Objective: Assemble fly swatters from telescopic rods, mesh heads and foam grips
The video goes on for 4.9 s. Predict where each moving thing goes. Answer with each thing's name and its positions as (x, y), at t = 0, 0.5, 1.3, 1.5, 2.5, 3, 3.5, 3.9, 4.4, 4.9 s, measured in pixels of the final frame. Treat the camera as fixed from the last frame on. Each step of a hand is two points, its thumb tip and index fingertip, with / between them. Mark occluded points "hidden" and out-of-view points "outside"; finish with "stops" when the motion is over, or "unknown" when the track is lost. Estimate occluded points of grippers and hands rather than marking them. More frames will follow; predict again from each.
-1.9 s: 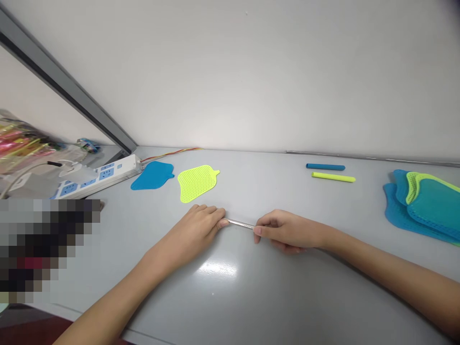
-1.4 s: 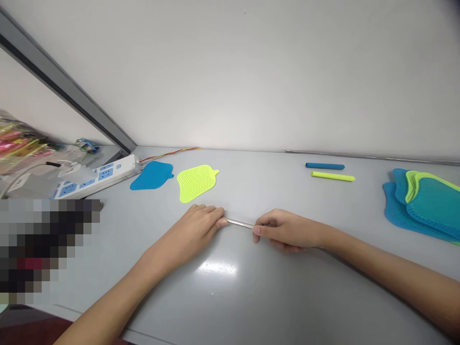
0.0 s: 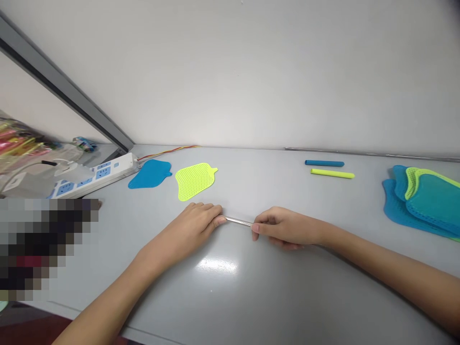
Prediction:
silver telescopic metal rod: (241, 221) (241, 221) (241, 222) (241, 222) (245, 228) (247, 233) (248, 234) (248, 236) (246, 233) (243, 231)
left hand: (228, 220)/(217, 229) (227, 220)/(218, 230) (227, 219)/(220, 229) (227, 219)/(219, 228) (236, 228)/(225, 237) (242, 235)/(231, 245) (243, 236)/(232, 245) (242, 237)/(233, 247) (245, 236)/(233, 245) (243, 234)/(233, 243)
right hand: (257, 227)/(258, 242) (257, 227)/(258, 242) (257, 227)/(258, 242) (256, 227)/(259, 242) (258, 234)/(260, 247) (255, 239)/(262, 252) (254, 239)/(263, 252) (254, 241)/(265, 253) (254, 239)/(263, 252) (253, 237)/(257, 250)

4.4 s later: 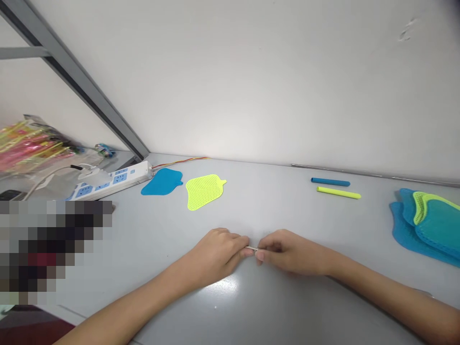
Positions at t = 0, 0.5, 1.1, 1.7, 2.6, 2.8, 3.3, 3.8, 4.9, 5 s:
left hand: (252, 251)/(239, 259) (251, 249)/(239, 257) (250, 248)/(238, 256) (246, 245)/(230, 251) (240, 243)/(225, 250) stops
right hand: (262, 255)/(270, 270) (261, 253)/(263, 267) stops

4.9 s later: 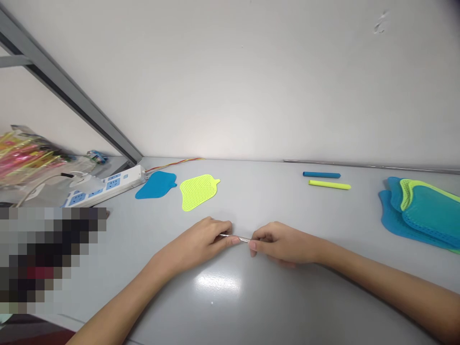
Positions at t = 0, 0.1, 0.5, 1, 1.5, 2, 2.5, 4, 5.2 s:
left hand: (237, 239)/(221, 247) (237, 239)/(221, 247) (238, 239)/(222, 248) (237, 239)/(222, 248) (237, 239)/(223, 248) (238, 239)/(223, 248) (237, 240)/(223, 248) (240, 240)/(232, 251) (247, 247)/(234, 257)
right hand: (255, 245)/(256, 259) (255, 245)/(256, 259) (255, 245)/(256, 259) (254, 245)/(257, 259) (254, 246)/(257, 259) (255, 245)/(258, 259) (254, 246)/(257, 259) (255, 245)/(258, 259) (255, 251)/(264, 265)

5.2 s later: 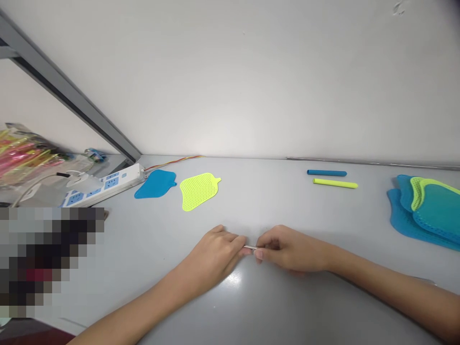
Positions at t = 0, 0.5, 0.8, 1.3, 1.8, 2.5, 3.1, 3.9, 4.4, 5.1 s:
left hand: (251, 249)/(237, 259) (250, 252)/(239, 262) (251, 251)/(239, 262) (252, 251)/(240, 261) (251, 249)/(240, 261) (251, 249)/(240, 260) (243, 253)/(239, 267) (249, 260)/(237, 267) (244, 255)/(235, 266) (246, 254)/(236, 265)
right hand: (260, 254)/(269, 268) (260, 256)/(271, 269) (260, 255)/(270, 268) (260, 254)/(270, 267) (260, 253)/(267, 265) (260, 252)/(267, 266) (259, 259)/(279, 268) (256, 261)/(277, 269) (257, 260)/(278, 268) (259, 259)/(279, 266)

